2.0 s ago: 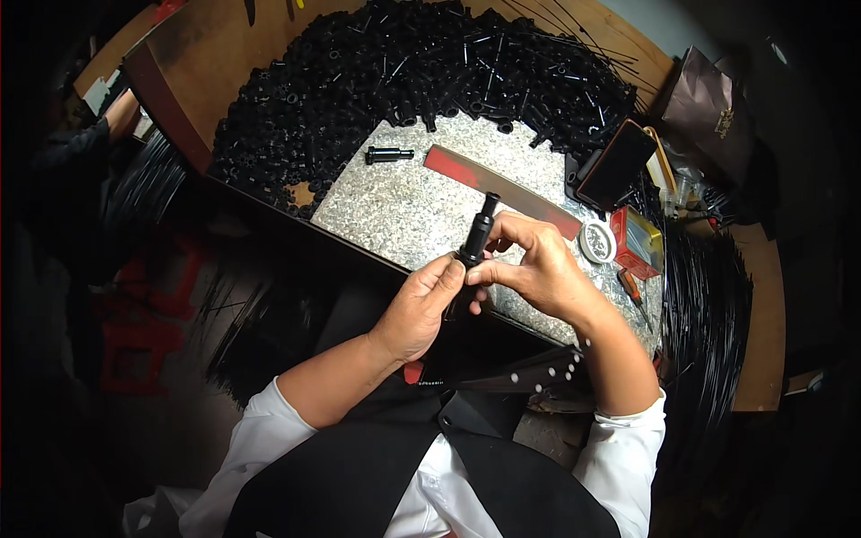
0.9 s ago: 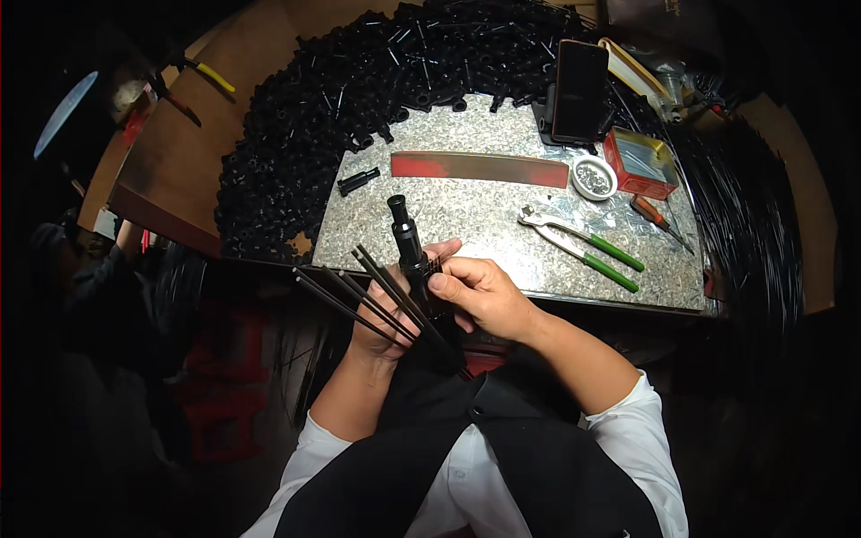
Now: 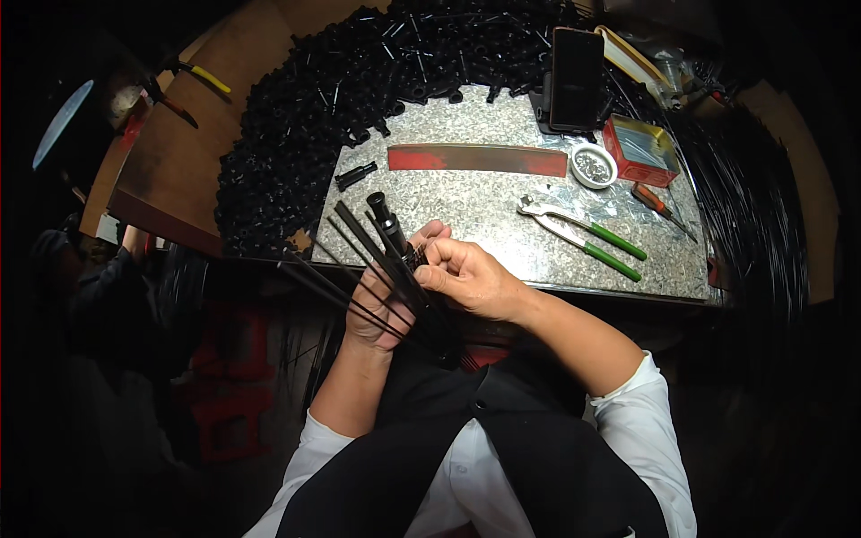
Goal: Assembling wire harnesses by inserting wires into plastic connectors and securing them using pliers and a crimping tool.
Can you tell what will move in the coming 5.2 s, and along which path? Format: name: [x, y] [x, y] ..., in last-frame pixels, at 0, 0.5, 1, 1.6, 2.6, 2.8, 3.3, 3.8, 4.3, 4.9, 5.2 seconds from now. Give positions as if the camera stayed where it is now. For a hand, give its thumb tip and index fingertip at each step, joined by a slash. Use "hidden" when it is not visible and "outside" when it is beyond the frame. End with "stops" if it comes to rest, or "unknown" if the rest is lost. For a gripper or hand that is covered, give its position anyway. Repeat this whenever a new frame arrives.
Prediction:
bundle of black rods wired to a plastic sleeve: [410, 296] [344, 267] [333, 261] [328, 264] [323, 276] [326, 289] [339, 280] [369, 290] [369, 284] [387, 289] [389, 280]
green-handled pliers: [581, 235] [581, 235] [581, 235] [581, 235] [581, 235] [581, 235] [580, 232] [531, 239] [493, 242] [483, 320] [480, 323]
left hand: [387, 263]/[428, 230] [358, 256]/[352, 236] [348, 259]/[344, 238] [362, 254]/[327, 223] [362, 272]/[352, 266] [347, 276]/[338, 266] [345, 260]/[348, 271] [399, 275]/[389, 276] [409, 317]/[389, 251] [419, 339]/[419, 273] [436, 318]/[434, 277]
right hand: [416, 275]/[436, 283] [371, 269]/[399, 271] [368, 273]/[387, 265] [354, 260]/[375, 259] [359, 291]/[366, 263] [408, 297]/[408, 244] [573, 254]/[592, 245] [540, 273]/[562, 258] [511, 243]/[525, 215] [500, 341]/[505, 319] [506, 364]/[502, 325]

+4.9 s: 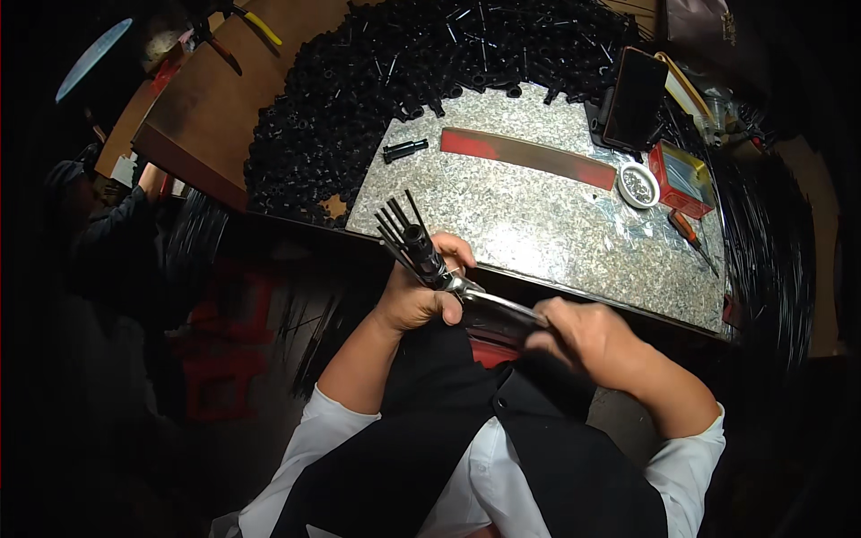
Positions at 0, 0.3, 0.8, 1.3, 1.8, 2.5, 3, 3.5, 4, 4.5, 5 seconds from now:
bundle of black rods wired to a plastic sleeve: [430, 269] [436, 260] [433, 261] [436, 256] [444, 257] [442, 259] [463, 262] [473, 265] [468, 276] [473, 262] [426, 252]
green-handled pliers: [522, 316] [519, 318] [518, 307] [519, 307] [536, 290] [553, 290] [550, 294] [535, 253] [503, 275] [511, 283] [585, 225]
left hand: [458, 326]/[463, 258] [483, 307]/[478, 265] [480, 303]/[468, 263] [481, 304]/[480, 260] [482, 304]/[474, 264] [476, 314]/[469, 238] [509, 306]/[478, 258] [505, 270]/[493, 270] [516, 294]/[493, 290] [514, 296]/[496, 290] [482, 268]/[448, 261]
right hand: [534, 340]/[542, 318] [537, 363]/[538, 323] [544, 344]/[550, 305] [545, 345]/[549, 316] [552, 321]/[556, 299] [579, 297]/[601, 282] [590, 300]/[599, 291] [520, 288]/[530, 277] [517, 287]/[518, 275] [512, 289]/[517, 280] [571, 280]/[592, 261]

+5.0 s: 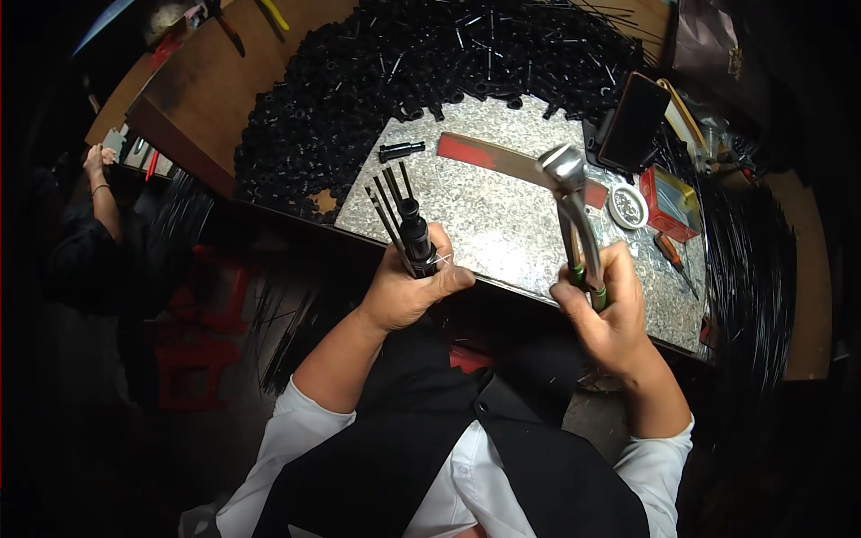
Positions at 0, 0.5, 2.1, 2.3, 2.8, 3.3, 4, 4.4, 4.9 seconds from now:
bundle of black rods wired to a plastic sleeve: [418, 256] [428, 254] [463, 263] [459, 257] [470, 267] [461, 264] [432, 275] [433, 274] [424, 272]
green-handled pliers: [579, 242] [555, 268] [541, 337] [536, 335] [554, 304] [534, 308] [629, 200] [606, 187] [599, 175]
left hand: [473, 276]/[439, 266] [480, 297]/[446, 269] [492, 336]/[505, 289] [485, 327]/[499, 274] [499, 332]/[504, 272] [494, 313]/[492, 256] [478, 308]/[462, 262] [486, 309]/[472, 259] [475, 302]/[459, 256]
right hand: [560, 293]/[582, 276] [579, 261]/[599, 265] [557, 372]/[566, 353] [565, 359]/[568, 352] [579, 333]/[566, 285] [537, 330]/[543, 314] [636, 218]/[642, 210] [628, 206]/[628, 203] [612, 202]/[617, 192]

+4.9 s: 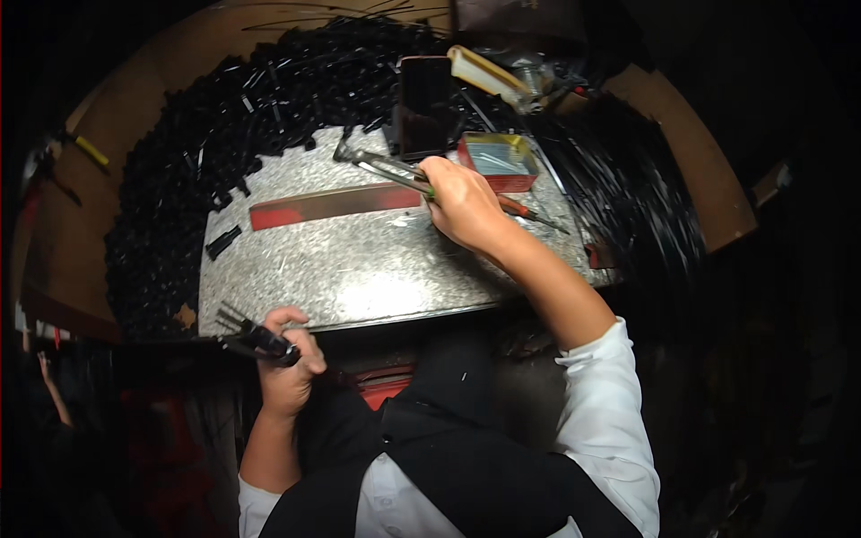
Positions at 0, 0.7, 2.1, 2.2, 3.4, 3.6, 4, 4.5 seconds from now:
bundle of black rods wired to a plastic sleeve: [273, 347] [309, 341] [306, 322] [305, 323] [256, 354] [271, 354] [282, 348] [267, 355]
green-handled pliers: [404, 175] [364, 297] [379, 282] [377, 282] [363, 339] [369, 338] [373, 335] [364, 339]
left hand: [325, 354]/[299, 317] [354, 368]/[318, 303] [329, 365]/[310, 294] [330, 364]/[311, 295] [296, 397]/[308, 331] [319, 392]/[317, 331] [343, 380]/[320, 331] [314, 382]/[307, 324]
right hand: [427, 194]/[428, 182] [331, 337]/[326, 338] [336, 323]/[330, 316] [335, 325]/[330, 318] [403, 343]/[340, 313] [401, 336]/[346, 305] [409, 329]/[352, 302] [408, 334]/[349, 304]

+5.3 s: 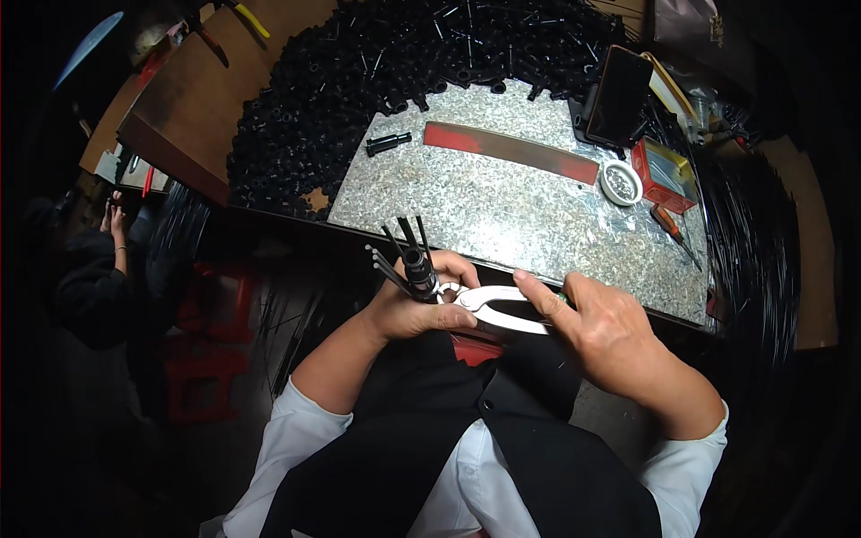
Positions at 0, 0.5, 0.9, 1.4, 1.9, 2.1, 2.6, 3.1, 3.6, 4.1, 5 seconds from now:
bundle of black rods wired to a plastic sleeve: [418, 280] [414, 280] [403, 271] [397, 283] [368, 256] [337, 245] [468, 286] [484, 285] [477, 254] [516, 247] [509, 227]
green-handled pliers: [519, 309] [522, 314] [553, 316] [560, 344] [671, 281] [644, 264] stops
left hand: [470, 325]/[470, 286] [469, 312]/[460, 290] [467, 296]/[443, 255] [466, 305]/[447, 292] [382, 241]/[394, 232] [280, 181]/[297, 209] [304, 199]/[344, 229] [492, 263]/[466, 182] [451, 231]/[435, 208] [493, 171]/[497, 178] [330, 141]/[332, 127]
right hand: [561, 322]/[523, 276] [554, 325]/[522, 279] [555, 319]/[523, 268] [555, 324]/[517, 276] [528, 281]/[530, 220] [509, 285]/[522, 239] [540, 358]/[548, 274] [469, 326]/[483, 313] [473, 323]/[479, 281] [500, 233]/[514, 225] [519, 182]/[535, 173]

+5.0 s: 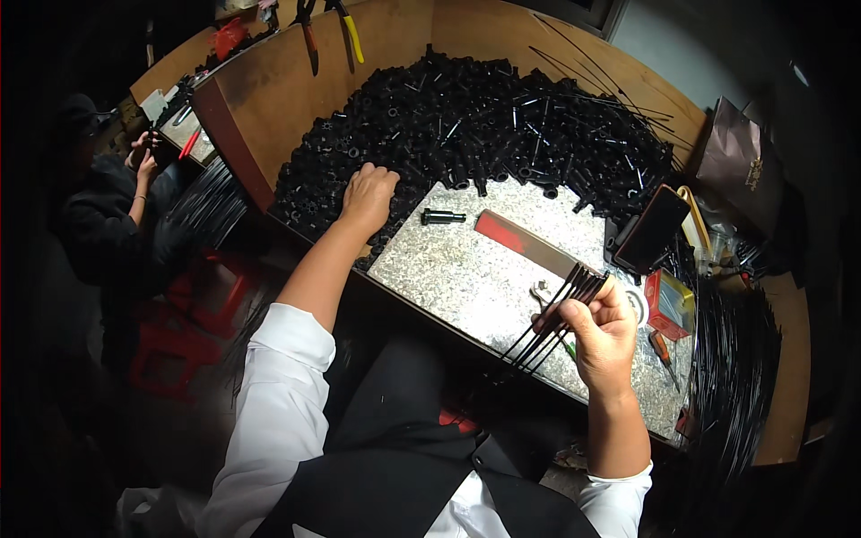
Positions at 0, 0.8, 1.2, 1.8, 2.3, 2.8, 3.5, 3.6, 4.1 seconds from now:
bundle of black rods wired to a plastic sleeve: [545, 339] [532, 347] [522, 343] [526, 345] [522, 345] [519, 348] [529, 334] [516, 337] [481, 332]
round black notched plastic cap: hidden [527, 252] [540, 260] [550, 275] [541, 282] [532, 298] [537, 253] [513, 250] [473, 266]
left hand: [388, 190]/[394, 177] [516, 265]/[532, 234] [518, 292]/[548, 243] [535, 298]/[559, 263] [530, 305]/[549, 274] [516, 311]/[531, 291] [535, 274]/[533, 223] [524, 279]/[519, 231] [478, 292]/[493, 255]
right hand: [565, 305]/[579, 300] [544, 318]/[558, 314] [531, 315]/[545, 309] [526, 314]/[539, 312] [528, 318]/[526, 311] [520, 332]/[512, 322] [512, 306]/[544, 317] [498, 297]/[533, 311] [479, 305]/[489, 309]

